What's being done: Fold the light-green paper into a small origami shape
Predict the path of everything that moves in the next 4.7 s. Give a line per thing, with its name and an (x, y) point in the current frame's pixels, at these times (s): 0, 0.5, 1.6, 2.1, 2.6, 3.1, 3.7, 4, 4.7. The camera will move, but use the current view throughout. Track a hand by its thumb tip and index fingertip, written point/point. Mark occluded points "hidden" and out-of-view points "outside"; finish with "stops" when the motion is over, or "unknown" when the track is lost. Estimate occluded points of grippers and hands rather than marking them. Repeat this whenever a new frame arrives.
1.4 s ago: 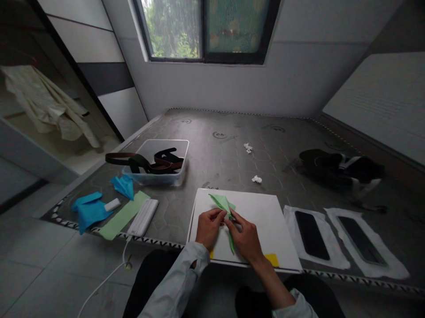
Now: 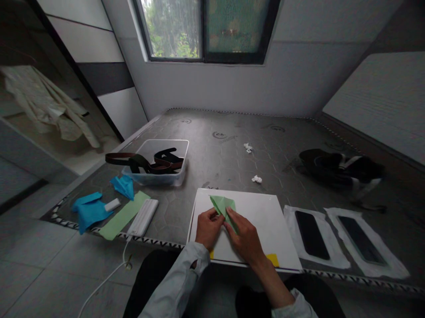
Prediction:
light-green origami paper: (225, 209) (230, 212) (233, 219) stops
left hand: (226, 214)/(228, 211) (228, 217)/(231, 216) (216, 220)/(228, 207) (224, 217)/(227, 214) (229, 222)/(231, 215) (227, 226)/(228, 221) (217, 212)/(220, 208) (219, 215)/(224, 212) (223, 220)/(227, 210)
right hand: (226, 224)/(225, 209) (234, 222)/(229, 204) (248, 222)/(236, 208) (238, 220)/(232, 207) (239, 233)/(233, 216) (241, 231)/(236, 220) (241, 211)/(241, 212) (235, 217)/(231, 215) (234, 223)/(231, 216)

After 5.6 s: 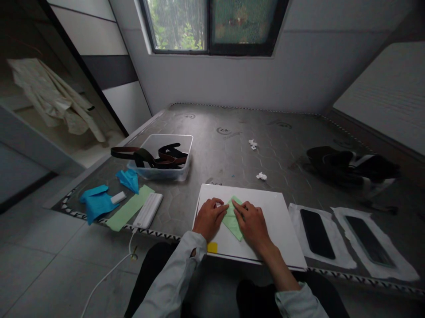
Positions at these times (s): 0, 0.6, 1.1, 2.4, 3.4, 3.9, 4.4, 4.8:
light-green origami paper: (233, 218) (233, 218) (235, 219) (234, 219) (233, 213) (233, 214) (233, 209) (233, 209)
left hand: (225, 211)/(230, 207) (225, 212)/(227, 204) (226, 212)/(231, 210) (224, 212)/(228, 204) (223, 211)/(228, 205) (223, 223)/(233, 213) (226, 212)/(228, 204) (226, 211)/(230, 206)
right hand: (236, 210)/(231, 201) (236, 210)/(233, 202) (239, 210)/(244, 215) (244, 213)/(240, 214) (245, 211)/(247, 212) (240, 217)/(238, 215) (239, 219)/(237, 213) (237, 214)/(232, 206)

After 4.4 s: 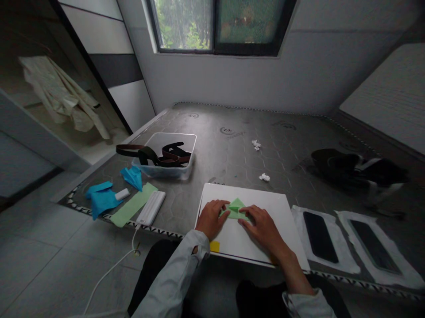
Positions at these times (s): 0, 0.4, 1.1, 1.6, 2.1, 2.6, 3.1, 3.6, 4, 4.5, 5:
light-green origami paper: (236, 209) (235, 209) (236, 207) (235, 204) (230, 207) (233, 210) (238, 214) (240, 215) stops
left hand: (229, 212)/(231, 204) (228, 211)/(232, 206) (232, 216)/(234, 209) (231, 213)/(233, 210) (231, 212)/(232, 201) (233, 218)/(237, 199) (230, 219)/(237, 201) (226, 213)/(237, 210) (228, 221)/(240, 219) (232, 226)/(235, 218) (236, 222)/(236, 222)
right hand: (241, 219)/(240, 213) (240, 214)/(234, 206) (236, 216)/(235, 205) (243, 215)/(234, 207) (238, 216)/(232, 205) (237, 219)/(237, 200) (245, 221)/(236, 202) (250, 219)/(239, 207) (250, 220)/(239, 209) (246, 234)/(243, 223) (245, 223)/(245, 220)

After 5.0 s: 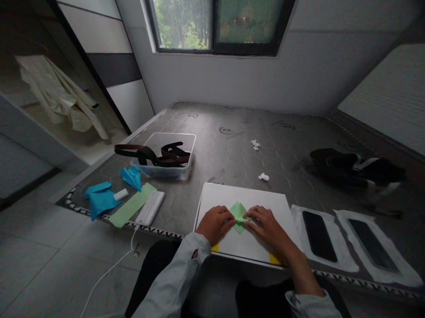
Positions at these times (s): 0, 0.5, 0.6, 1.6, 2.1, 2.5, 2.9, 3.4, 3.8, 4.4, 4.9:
light-green origami paper: (238, 217) (238, 217) (238, 217) (238, 218) (234, 219) (235, 223) (232, 225) (232, 224) (234, 222) stops
left hand: (236, 221)/(235, 222) (229, 212)/(234, 208) (230, 211)/(233, 210) (233, 213)/(234, 202) (228, 209)/(233, 199) (226, 205)/(230, 202) (230, 211)/(236, 206) (231, 231)/(231, 220) (231, 228)/(229, 220) (228, 231)/(232, 219) (228, 227)/(231, 222)
right hand: (245, 223)/(244, 219) (244, 208)/(246, 211) (244, 208)/(246, 209) (235, 217)/(236, 212) (242, 212)/(238, 210) (249, 221)/(238, 215) (239, 219)/(239, 216) (239, 229)/(235, 221) (239, 235)/(236, 219) (241, 233)/(239, 221) (242, 233)/(238, 218)

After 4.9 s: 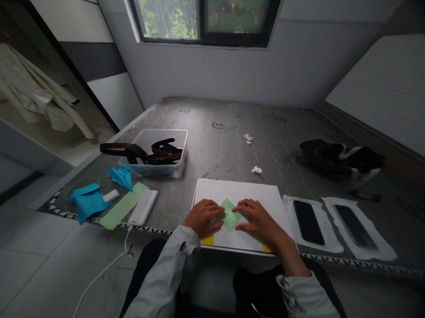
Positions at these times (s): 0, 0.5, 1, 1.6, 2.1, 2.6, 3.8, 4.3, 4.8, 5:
light-green origami paper: (229, 215) (231, 213) (229, 206) (228, 206) (228, 202) (228, 200) (229, 208) (229, 222) (227, 243) (227, 256)
left hand: (222, 221)/(225, 216) (219, 216)/(226, 212) (222, 206)/(221, 203) (224, 207)/(224, 201) (225, 203)/(225, 201) (227, 204)/(228, 196) (227, 210)/(229, 204) (221, 224)/(225, 211) (220, 247)/(227, 236) (219, 257)/(226, 250)
right hand: (237, 226)/(233, 211) (239, 222)/(234, 211) (237, 205)/(238, 207) (230, 207)/(232, 205) (235, 200)/(237, 196) (228, 207)/(227, 196) (233, 215)/(233, 195) (238, 225)/(228, 215) (237, 242)/(229, 239) (239, 256)/(229, 250)

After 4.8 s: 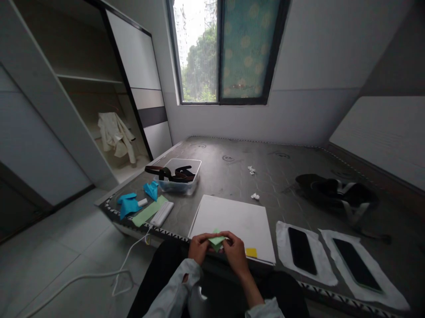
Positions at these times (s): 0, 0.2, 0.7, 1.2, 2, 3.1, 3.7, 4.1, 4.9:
light-green origami paper: (216, 239) (215, 247) (221, 252) (216, 253) (216, 244) (221, 238) stops
left hand: (211, 242)/(218, 236) (209, 250)/(216, 246) (218, 249)/(219, 244) (216, 250)/(218, 249) (209, 243)/(213, 235) (215, 243)/(219, 241) (215, 243)/(219, 238) (217, 244)/(218, 240) (218, 236)/(217, 236)
right hand: (223, 238)/(218, 235) (221, 244)/(217, 242) (225, 249)/(230, 246) (221, 250)/(219, 247) (226, 243)/(226, 243) (230, 244)/(224, 238) (230, 246)/(224, 238) (228, 244)/(222, 239) (229, 240)/(224, 240)

